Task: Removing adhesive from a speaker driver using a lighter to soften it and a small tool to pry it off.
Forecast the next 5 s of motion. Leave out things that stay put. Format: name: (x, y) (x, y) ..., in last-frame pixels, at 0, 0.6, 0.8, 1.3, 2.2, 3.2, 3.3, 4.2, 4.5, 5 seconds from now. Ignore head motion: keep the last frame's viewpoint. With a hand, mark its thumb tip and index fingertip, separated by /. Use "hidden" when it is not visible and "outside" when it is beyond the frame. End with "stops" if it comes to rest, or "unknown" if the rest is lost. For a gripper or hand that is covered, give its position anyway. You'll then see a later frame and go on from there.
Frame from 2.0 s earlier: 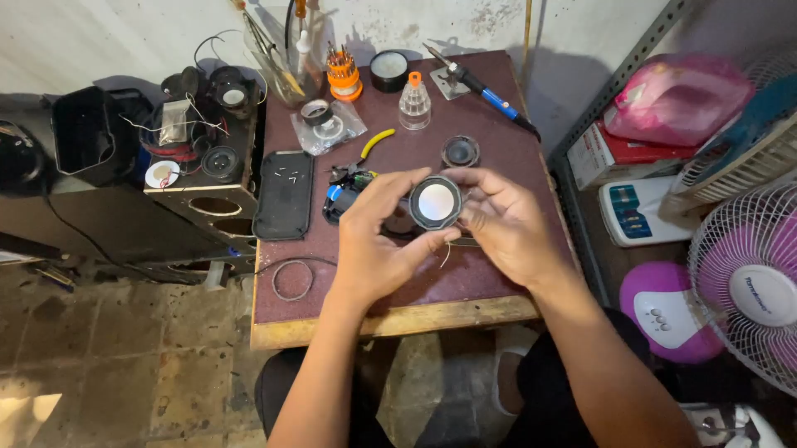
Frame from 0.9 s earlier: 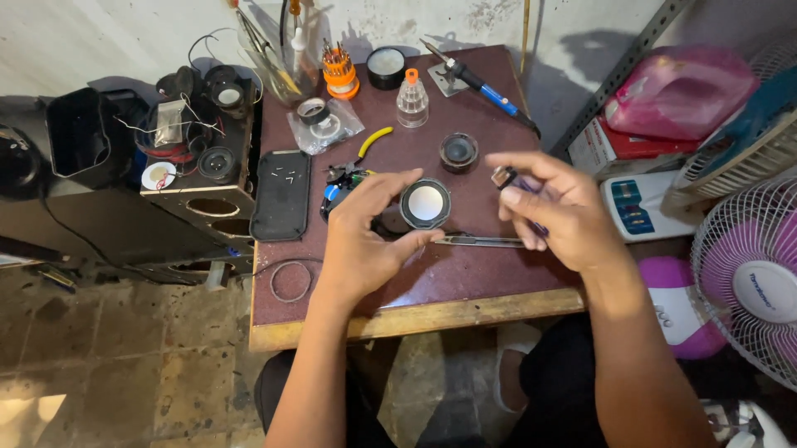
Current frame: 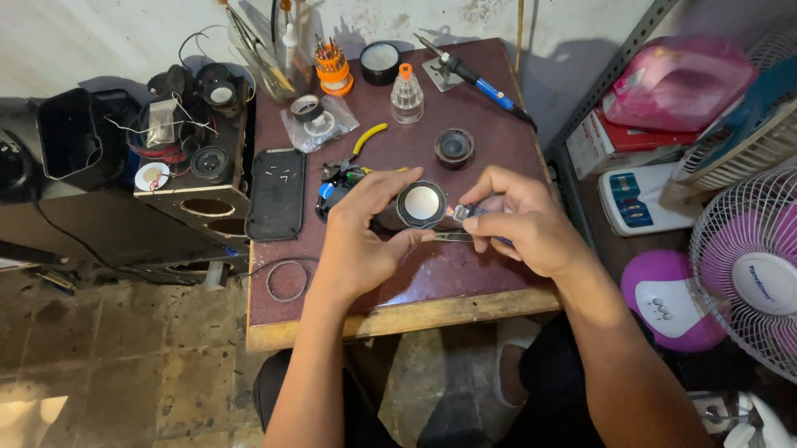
small speaker driver with silver cone: (422, 204) (423, 204) (421, 203) (422, 204) (423, 203) (439, 191) (439, 190) (442, 186) stops
left hand: (436, 232)/(419, 168) (438, 233)/(422, 170) (438, 231)/(419, 170) (438, 233)/(422, 171) (434, 232)/(416, 169) (448, 216)/(427, 168) (433, 206)/(432, 192) (438, 205)/(438, 210) (438, 203)/(437, 209) (432, 199)/(439, 199)
right hand: (466, 227)/(461, 205) (467, 226)/(462, 205) (467, 223)/(461, 204) (470, 225)/(465, 206) (466, 216)/(455, 199) (462, 193)/(443, 170) (456, 191)/(441, 164) (452, 192)/(450, 160) stops

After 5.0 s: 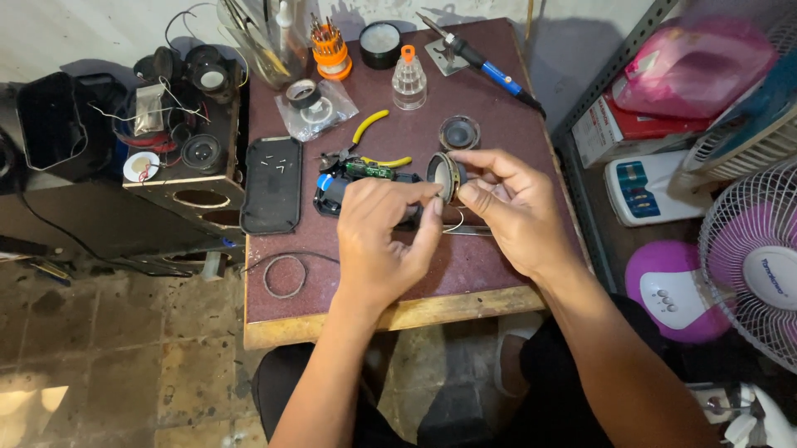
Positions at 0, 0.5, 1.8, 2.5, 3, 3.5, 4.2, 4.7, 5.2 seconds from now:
right hand: (457, 185)/(456, 148) (455, 190)/(457, 153) (459, 190)/(459, 151) (454, 195)/(452, 156) (455, 192)/(455, 155) (454, 198)/(452, 162) stops

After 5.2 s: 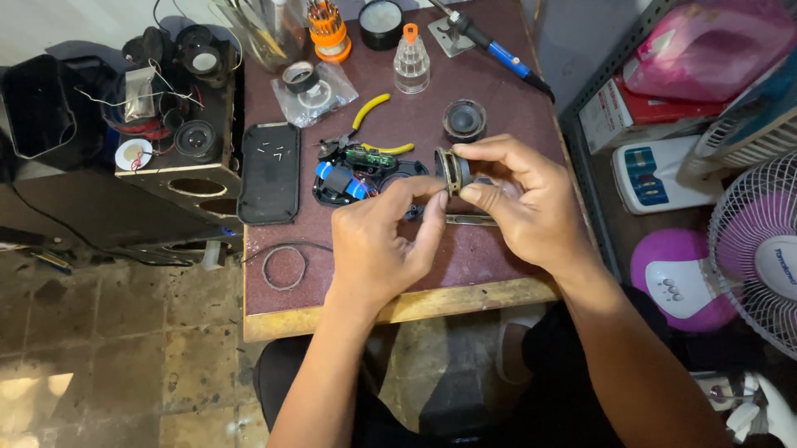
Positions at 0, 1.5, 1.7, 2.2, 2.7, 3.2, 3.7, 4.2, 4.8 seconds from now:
small speaker driver with silver cone: (451, 171) (454, 164) (443, 176) (440, 187) (440, 187) (443, 191) (444, 194) (431, 188) (430, 188)
purple lighter: hidden hidden hidden (485, 184) (489, 182) (491, 182) (492, 185) (527, 182) (526, 214)
left hand: (440, 197)/(445, 193) (439, 195)/(433, 174) (470, 211)/(424, 134) (460, 207)/(431, 155) (459, 207)/(433, 153) (469, 215)/(438, 155) (473, 224)/(442, 158) (458, 219)/(429, 150) (453, 215)/(431, 152)
right hand: (460, 185)/(458, 150) (467, 177)/(466, 134) (458, 189)/(451, 155) (484, 183)/(468, 148) (474, 196)/(473, 166) (478, 194)/(473, 165) (482, 191)/(478, 169) (511, 177)/(496, 140) (504, 198)/(508, 185)

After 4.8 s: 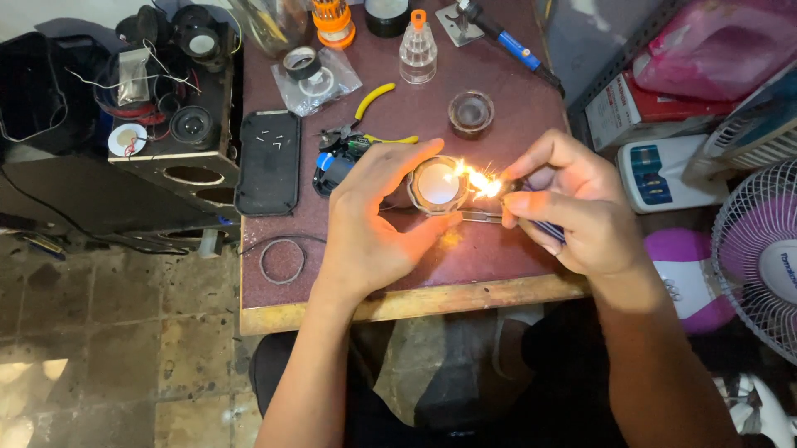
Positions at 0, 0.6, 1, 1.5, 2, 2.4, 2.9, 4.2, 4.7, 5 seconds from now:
small speaker driver with silver cone: (437, 184) (440, 184) (439, 186) (440, 186) (441, 186) (442, 188) (446, 189) (469, 168) (461, 170) (461, 168)
purple lighter: (536, 214) (519, 210) (518, 216) (516, 215) (516, 212) (521, 176) hidden hidden hidden hidden
left hand: (460, 214)/(440, 147) (461, 213)/(440, 146) (458, 216)/(440, 146) (463, 217)/(441, 147) (465, 217)/(443, 148) (468, 222)/(445, 149) (469, 232)/(449, 150) (465, 206)/(457, 189) (458, 198)/(454, 200) (456, 194)/(448, 198)
right hand: (514, 197)/(518, 183) (501, 201)/(502, 186) (495, 210)/(498, 194) (492, 209)/(493, 193) (492, 203)/(498, 190) (498, 185)/(494, 153) (487, 201)/(468, 153) (485, 189)/(479, 141) (472, 187)/(469, 145) (471, 187)/(471, 146)

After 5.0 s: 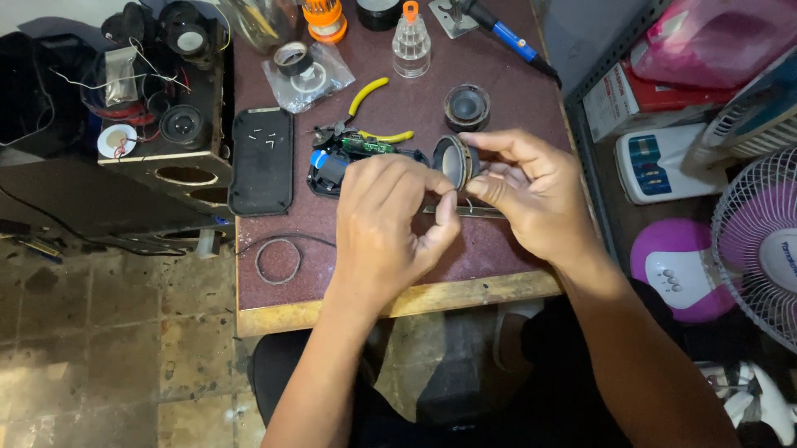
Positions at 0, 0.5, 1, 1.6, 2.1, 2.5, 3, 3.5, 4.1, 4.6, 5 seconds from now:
small speaker driver with silver cone: (455, 163) (458, 157) (456, 159) (455, 161) (456, 162) (453, 164) (454, 166) (449, 169) (448, 167) (462, 161) (485, 181)
left hand: (449, 190)/(442, 195) (447, 186)/(444, 184) (450, 189)/(443, 193) (443, 186)/(441, 188) (446, 190)/(444, 194) (443, 192)/(438, 193) (444, 194)/(445, 187) (442, 192)/(438, 191) (436, 192)/(434, 197) (439, 195)/(442, 196) (479, 223)/(462, 214)
right hand: (466, 182)/(465, 140) (468, 179)/(471, 135) (466, 182)/(466, 139) (465, 183)/(467, 140) (467, 182)/(469, 141) (465, 184)/(466, 143) (466, 185)/(467, 144) (459, 191)/(462, 148) (459, 186)/(464, 149) (475, 176)/(485, 137) (494, 194)/(502, 150)

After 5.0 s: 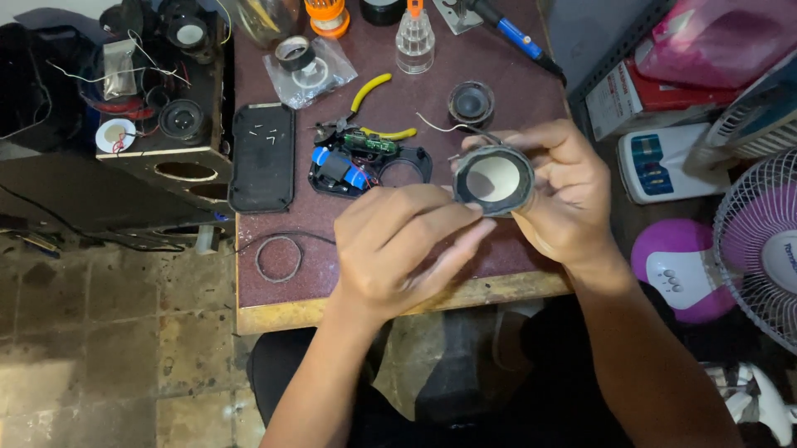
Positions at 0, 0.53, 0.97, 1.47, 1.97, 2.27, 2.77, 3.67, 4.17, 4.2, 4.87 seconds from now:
small speaker driver with silver cone: (493, 179) (503, 186) (492, 180) (467, 162) (468, 155) (470, 155) (462, 158) stops
left hand: (487, 222)/(471, 212) (474, 224)/(475, 220) (484, 217)/(465, 206) (474, 198)/(463, 188) (465, 189)/(460, 187) (454, 188)/(456, 184) (442, 185)/(440, 189) (442, 187)/(445, 190) (436, 186)/(436, 186) (436, 185)/(436, 184) (443, 184)/(447, 189)
right hand: (502, 192)/(510, 147) (508, 199)/(523, 158) (510, 198)/(510, 146) (484, 183)/(492, 141) (481, 182)/(491, 141) (482, 180)/(487, 144) (472, 181)/(479, 149) (469, 186)/(475, 154) stops

